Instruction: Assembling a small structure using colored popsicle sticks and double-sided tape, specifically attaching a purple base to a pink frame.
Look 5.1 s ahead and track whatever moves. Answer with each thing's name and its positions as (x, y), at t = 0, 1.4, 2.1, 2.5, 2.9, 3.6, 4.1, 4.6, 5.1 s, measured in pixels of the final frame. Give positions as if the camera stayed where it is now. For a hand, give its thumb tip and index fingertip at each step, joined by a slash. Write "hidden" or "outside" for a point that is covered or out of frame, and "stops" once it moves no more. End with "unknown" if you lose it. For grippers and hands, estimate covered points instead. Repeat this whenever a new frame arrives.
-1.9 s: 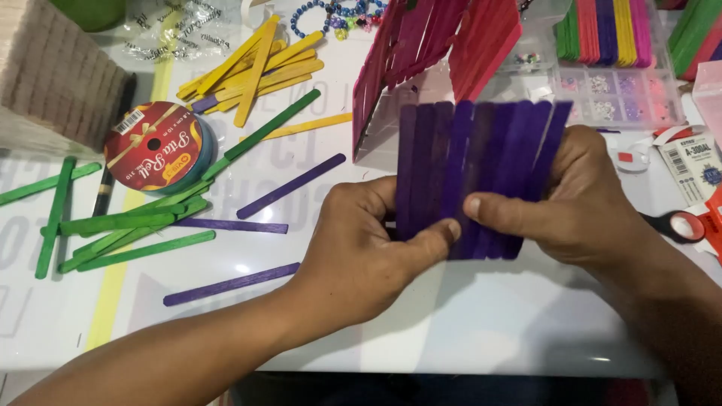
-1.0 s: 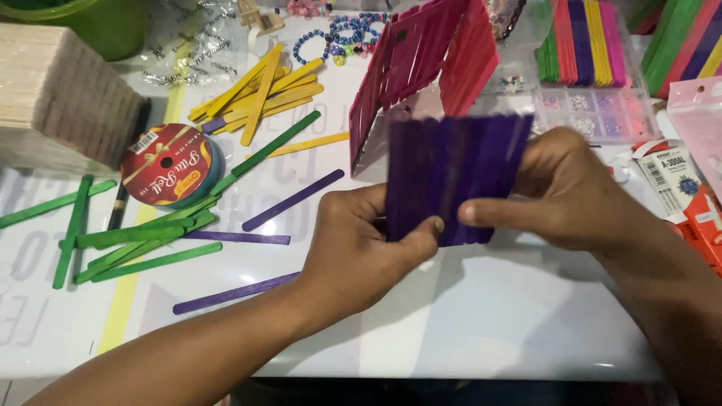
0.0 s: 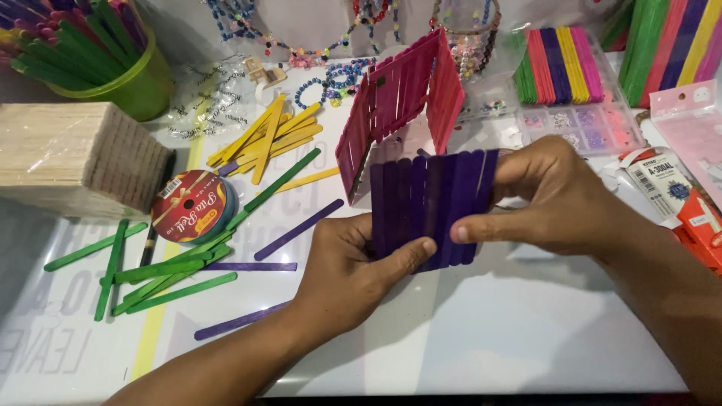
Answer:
purple popsicle stick panel: (431, 210) (434, 165) (432, 164) (433, 165) (425, 163) (415, 158) (419, 157) stops
pink popsicle stick frame: (402, 96) (406, 91) (411, 91) (412, 91) (408, 91) (400, 95) (397, 111) (396, 118) (397, 121)
left hand: (429, 243)/(414, 263) (379, 191)/(361, 149) (400, 201)/(375, 155) (403, 200)/(381, 167) (395, 195)/(373, 165) (392, 192)/(350, 102) (394, 186)/(357, 100) (393, 193)/(349, 103) (396, 194)/(356, 111)
right hand: (456, 239)/(442, 204) (466, 164)/(461, 152) (460, 161)/(462, 160) (461, 171)/(462, 161) (504, 134)/(486, 48) (439, 135)/(437, 119) (442, 132)/(445, 121) (448, 124)/(451, 116) (455, 121)/(508, 130)

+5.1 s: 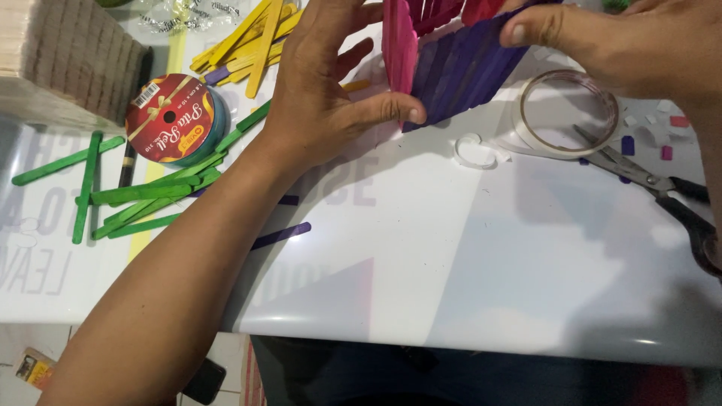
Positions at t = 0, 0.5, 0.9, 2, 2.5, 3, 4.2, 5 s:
pink popsicle stick frame: (434, 17) (434, 18) (434, 21) (444, 1) (456, 0) outside outside outside
left hand: (427, 112)/outside (423, 118)/outside (424, 122)/outside (423, 109)/outside (423, 99)/outside (419, 104)/outside (410, 104)/outside (411, 100)/outside
right hand: (511, 23)/(579, 39) (510, 25)/(538, 37) (513, 29)/(542, 40) outside/(594, 33) unknown

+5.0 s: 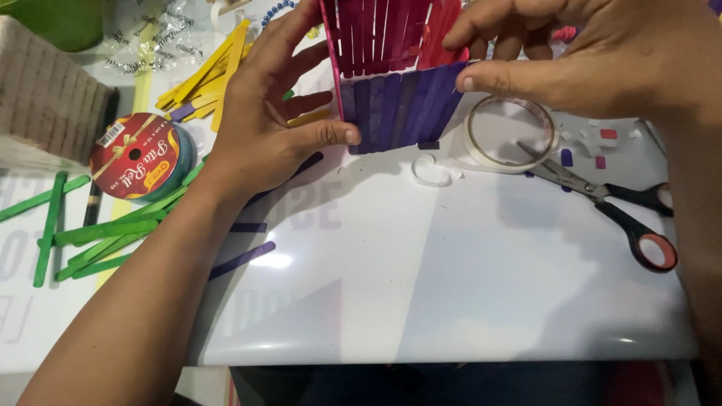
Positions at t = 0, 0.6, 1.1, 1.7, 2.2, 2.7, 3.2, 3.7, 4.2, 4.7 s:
purple popsicle stick panel: (400, 109) (397, 108) (377, 120) (392, 149) (390, 149) (387, 147) (391, 148) (390, 148) (394, 148) (396, 147)
pink popsicle stick frame: (389, 32) (384, 33) (366, 39) (377, 63) (378, 59) (376, 59) (378, 59) (380, 61) (382, 61) (386, 61)
left hand: (359, 135)/outside (359, 134)/outside (334, 156)/(299, 5) (349, 195)/(329, 44) (342, 187)/(318, 30) (341, 177)/(313, 20) (341, 171)/(316, 18) (343, 173)/(316, 20) (346, 176)/(320, 25) (343, 175)/(322, 29)
right hand: (464, 77)/(447, 44) (463, 75)/(447, 40) (442, 87)/(427, 50) (440, 110)/(434, 79) (434, 132)/(431, 91) (437, 143)/(431, 102) (448, 147)/(437, 103) (442, 131)/(443, 98) (438, 138)/(433, 110) (467, 150)/(425, 73)

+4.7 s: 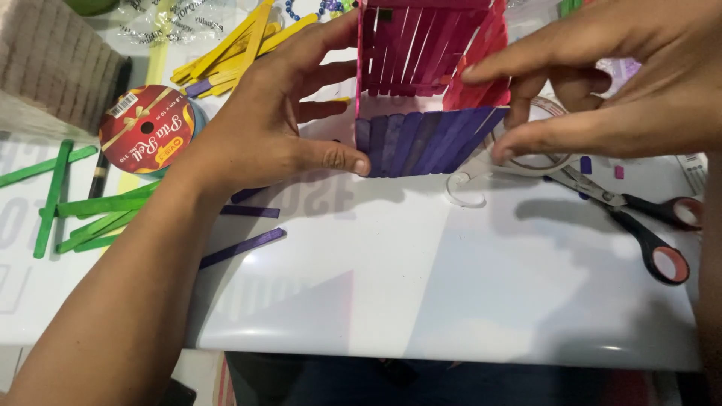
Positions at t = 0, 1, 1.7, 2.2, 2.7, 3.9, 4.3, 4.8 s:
purple popsicle stick panel: (425, 142) (420, 142) (427, 148) (427, 147) (421, 139) (402, 154) (382, 150) (362, 136)
pink popsicle stick frame: (425, 52) (419, 51) (418, 56) (418, 55) (422, 51) (417, 40) (418, 52) (420, 45)
left hand: (369, 166)/(361, 13) (362, 173)/(361, 25) (378, 179)/(364, 37) (378, 170)/(361, 28) (366, 158)/(351, 10) (451, 201)/(436, 88) (372, 194)/(379, 129) (338, 119)/(318, 146)
right hand: (498, 150)/(463, 68) (556, 71)/(589, 67) (479, 173)/(446, 43) (481, 181)/(439, 44) (512, 104)/(481, 17) (468, 115)/(469, 75) (469, 123)/(472, 70) (507, 134)/(507, 11)

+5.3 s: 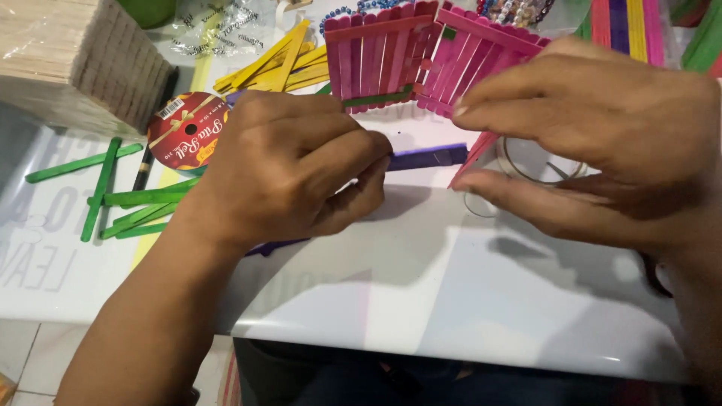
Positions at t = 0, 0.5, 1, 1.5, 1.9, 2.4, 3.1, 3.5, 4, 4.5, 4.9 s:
purple popsicle stick panel: (406, 159) (419, 152) (430, 217) (458, 265) (434, 252) stops
pink popsicle stick frame: (446, 64) (446, 64) (446, 64) (446, 64) (446, 64) (445, 63) (448, 38) (437, 45) (430, 49) (420, 50) (423, 56)
left hand: (381, 147)/(368, 161) (387, 165)/(395, 102) (395, 164)/(390, 173) (301, 19)/(342, 69) (427, 230)/(408, 188) (358, 92)/(314, 30) (408, 153)/(373, 85) (408, 158)/(365, 71) (405, 183)/(368, 22) (421, 163)/(367, 29) (426, 175)/(376, 44)
right hand: (444, 183)/(462, 116) (486, 132)/(504, 87) (503, 156)/(510, 143) (521, 231)/(519, 218) (503, 214)/(522, 206) (493, 189)/(521, 73) (485, 128)/(472, 52) (479, 144)/(463, 63) (468, 152)/(466, 76) (458, 153)/(449, 73) (455, 160)/(450, 85)

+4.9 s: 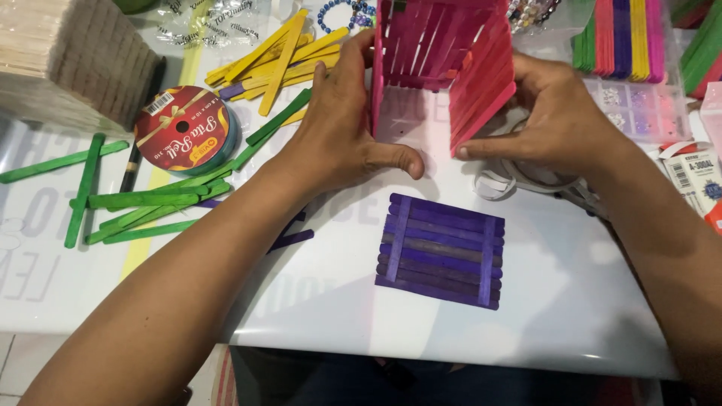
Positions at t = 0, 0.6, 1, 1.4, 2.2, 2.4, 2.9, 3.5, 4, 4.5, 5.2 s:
white double-sided tape roll: (541, 164) (541, 164) (541, 164) (541, 164) (541, 164) (541, 164) (561, 151) (651, 124) (537, 227) (537, 211) (531, 221)
left hand: (434, 173)/(383, 35) (413, 198)/(367, 22) (374, 213)/(353, 28) (345, 223)/(321, 40) (455, 240)/(426, 213) (431, 243)/(426, 209) (434, 242)/(428, 213) (476, 227)/(472, 195) (505, 274)/(506, 237) (484, 252)/(486, 230) (468, 234)/(479, 229)
right hand: (462, 158)/(457, 80) (471, 170)/(466, 83) (493, 165)/(488, 31) (559, 157)/(544, 27) (553, 136)/(548, 101) (561, 131)/(556, 97) (573, 119)/(577, 111) (685, 139)/(663, 23) (534, 278)/(509, 186) (563, 233)/(542, 194) (558, 256)/(542, 234)

